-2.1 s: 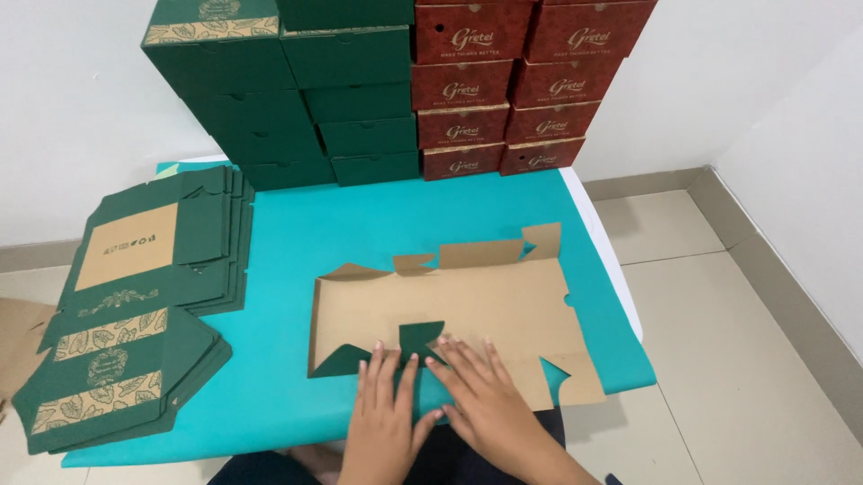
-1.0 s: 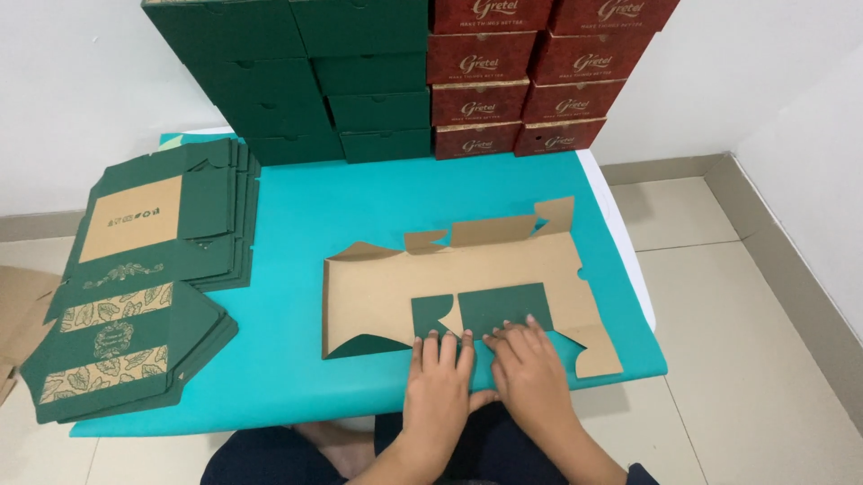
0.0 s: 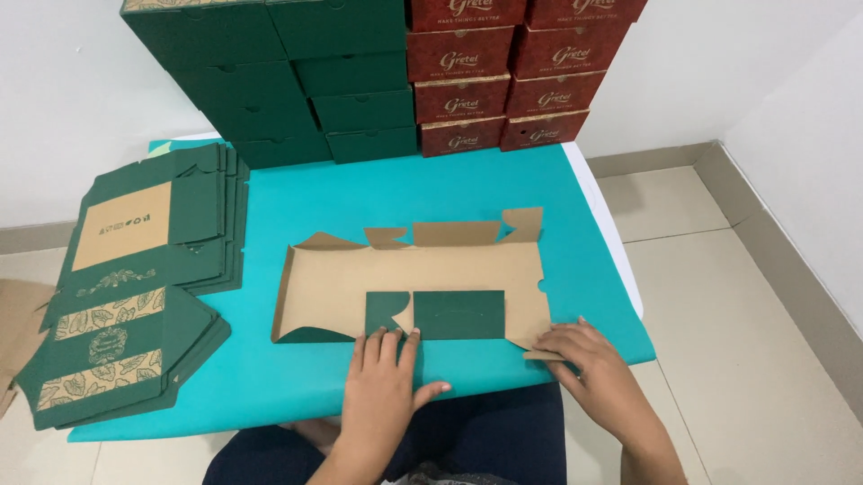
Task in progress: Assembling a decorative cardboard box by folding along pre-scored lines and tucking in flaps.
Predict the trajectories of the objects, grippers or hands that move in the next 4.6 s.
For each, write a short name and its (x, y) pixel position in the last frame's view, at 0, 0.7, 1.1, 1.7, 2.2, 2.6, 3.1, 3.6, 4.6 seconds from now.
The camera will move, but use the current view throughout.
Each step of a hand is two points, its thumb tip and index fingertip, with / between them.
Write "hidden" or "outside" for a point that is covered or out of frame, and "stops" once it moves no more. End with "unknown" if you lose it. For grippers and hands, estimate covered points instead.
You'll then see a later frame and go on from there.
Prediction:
green cardboard box with leaf pattern: (411, 284) (410, 282) (410, 283) (409, 280) (416, 249) (416, 249) (413, 250) (407, 250) (406, 251)
left hand: (449, 390)/(412, 332) (541, 417)/(506, 332) (538, 406)/(509, 335) (454, 327)/(447, 283) (470, 272)/(472, 266) (470, 280)/(474, 275) (478, 289)/(474, 281) (471, 288)/(469, 282) (424, 283)/(410, 250)
right hand: (547, 364)/(534, 347) (534, 322)/(551, 294) (523, 357)/(528, 327) (522, 336)/(516, 322) (501, 277)/(498, 257) (517, 268)/(515, 266) (505, 277)/(499, 270) (490, 286)/(482, 274) (508, 286)/(500, 276)

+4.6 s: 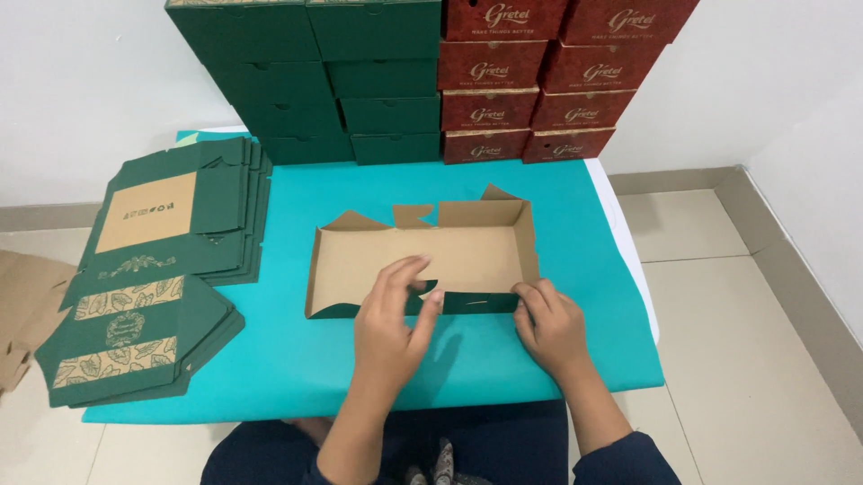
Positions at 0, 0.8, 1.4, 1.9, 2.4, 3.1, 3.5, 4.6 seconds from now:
green cardboard box with leaf pattern: (422, 259) (429, 258) (431, 257) (437, 248) (439, 250) (442, 249) (447, 261) (502, 272)
left hand: (439, 292)/(427, 259) (451, 310)/(448, 309) (451, 300)/(452, 300) (473, 303)/(471, 295) (482, 303)/(482, 301) (496, 305)/(494, 301) (446, 333)/(448, 329) (464, 337)/(461, 333)
right hand: (521, 300)/(513, 290) (526, 298)/(513, 289) (525, 298)/(514, 291) (526, 299)/(515, 293) (524, 301)/(514, 295) (522, 302)/(513, 294) (572, 282)/(554, 256) (504, 350)/(509, 340)

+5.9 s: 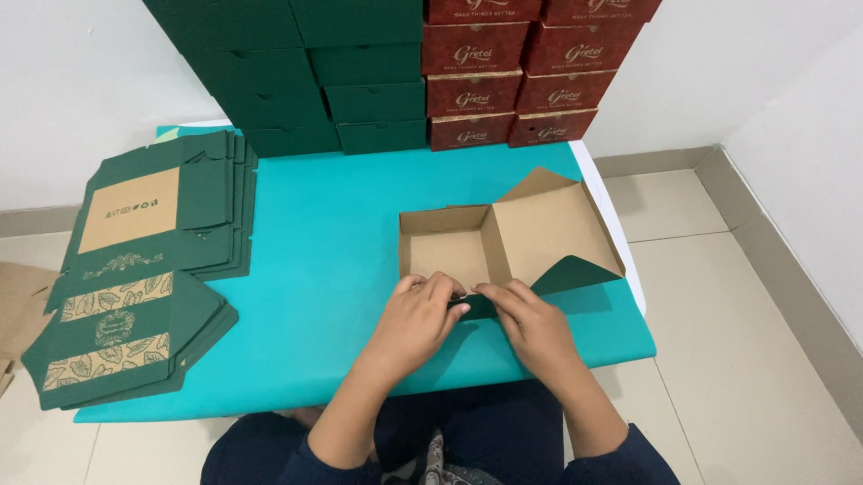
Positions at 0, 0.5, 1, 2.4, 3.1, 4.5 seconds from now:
left hand: (463, 307)/(458, 296) (465, 317)/(456, 300) (446, 319)/(449, 295) (449, 316)/(453, 288) (436, 314)/(452, 286) (449, 310)/(440, 301)
right hand: (499, 305)/(476, 291) (493, 299)/(471, 287) (493, 300)/(470, 291) (487, 291)/(471, 284) (493, 290)/(484, 289) (480, 303)/(482, 300)

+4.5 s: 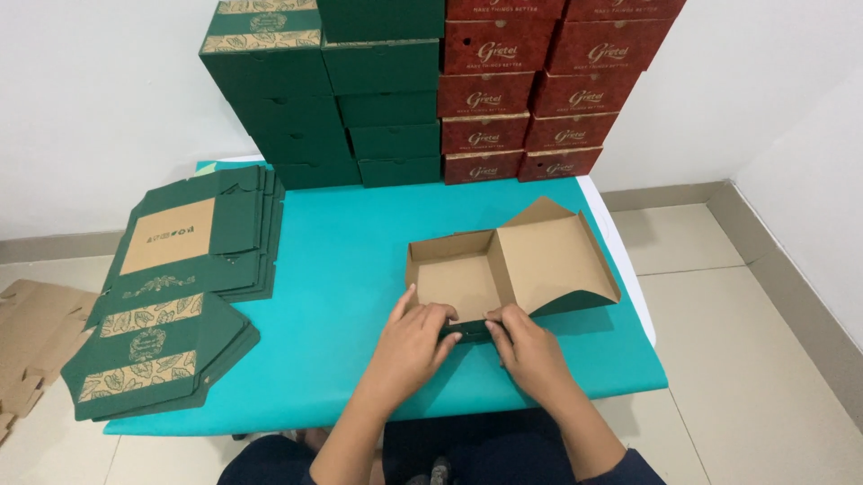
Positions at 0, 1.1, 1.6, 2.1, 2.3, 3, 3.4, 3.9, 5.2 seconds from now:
green cardboard box with leaf pattern: (503, 272) (502, 270) (502, 267) (472, 280) (466, 289) (464, 282) (468, 305) (476, 314) (476, 308)
left hand: (459, 334)/(451, 326) (462, 332)/(457, 326) (464, 321)/(452, 330) (411, 281)/(401, 253) (427, 294)/(411, 261) (399, 256)/(402, 236) (426, 307)/(403, 254) (429, 329)/(420, 274) (509, 376)/(518, 347)
right hand: (489, 328)/(491, 326) (489, 325)/(488, 326) (479, 329)/(469, 314) (519, 317)/(506, 309) (520, 312)/(502, 301) (541, 234)/(524, 217) (540, 287)/(541, 253) (536, 310)/(528, 264) (531, 315)/(516, 275)

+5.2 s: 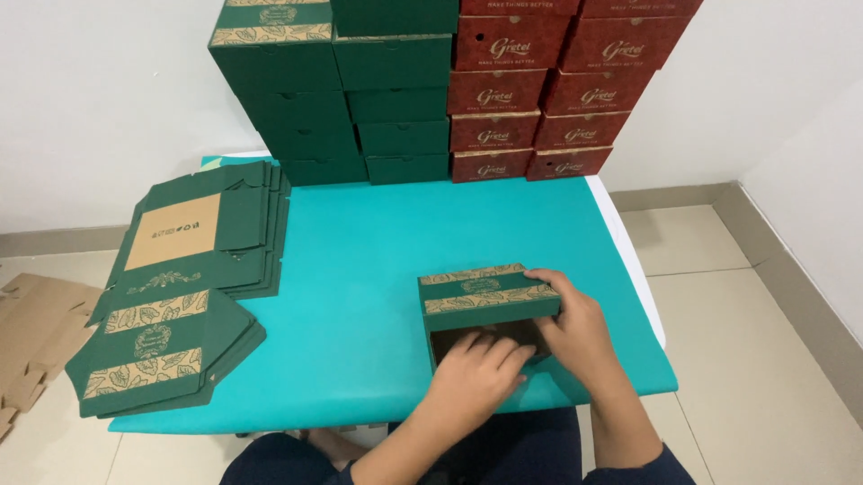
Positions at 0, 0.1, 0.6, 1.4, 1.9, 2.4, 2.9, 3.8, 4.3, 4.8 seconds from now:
left hand: (518, 379)/(529, 350) (517, 372)/(534, 338) (515, 376)/(537, 330) (523, 382)/(536, 350) (426, 325)/(424, 275) (422, 330)/(428, 282) (422, 330)/(429, 282) (429, 336)/(415, 267) (422, 334)/(415, 310) (420, 335)/(422, 317)

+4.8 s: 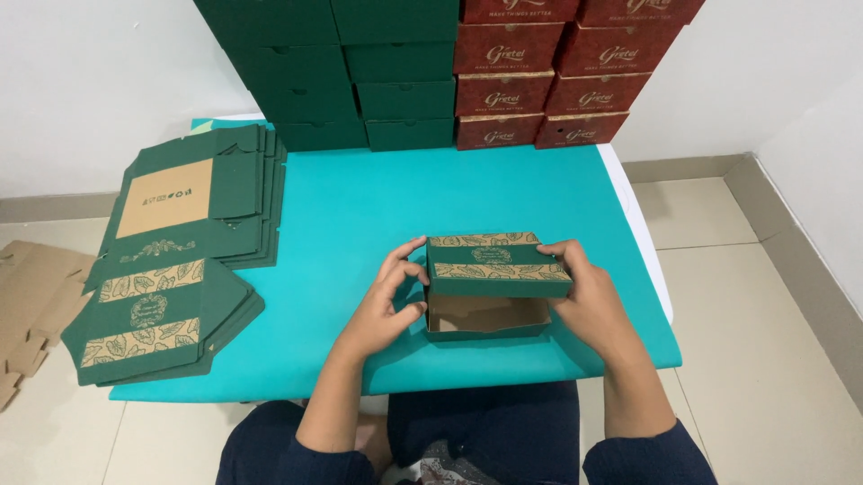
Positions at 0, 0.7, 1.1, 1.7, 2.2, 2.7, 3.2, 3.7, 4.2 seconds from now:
green cardboard box with leaf pattern: (494, 283) (493, 284) (493, 282) (489, 284) (489, 282) (488, 282) (499, 279) (426, 246) outside
left hand: (423, 306)/(425, 287) (415, 299)/(439, 266) (440, 331)/(441, 313) (435, 329)/(439, 323) (435, 329)/(438, 321) (437, 331)/(437, 327) (438, 339)/(423, 309) (389, 290)/(358, 261) outside
right hand: (542, 291)/(537, 253) (548, 310)/(540, 262) (563, 323)/(553, 299) (550, 326)/(540, 314) (549, 329)/(537, 317) (542, 335)/(541, 322) (560, 331)/(558, 322) (510, 333)/(507, 297) (552, 290)/(560, 257)

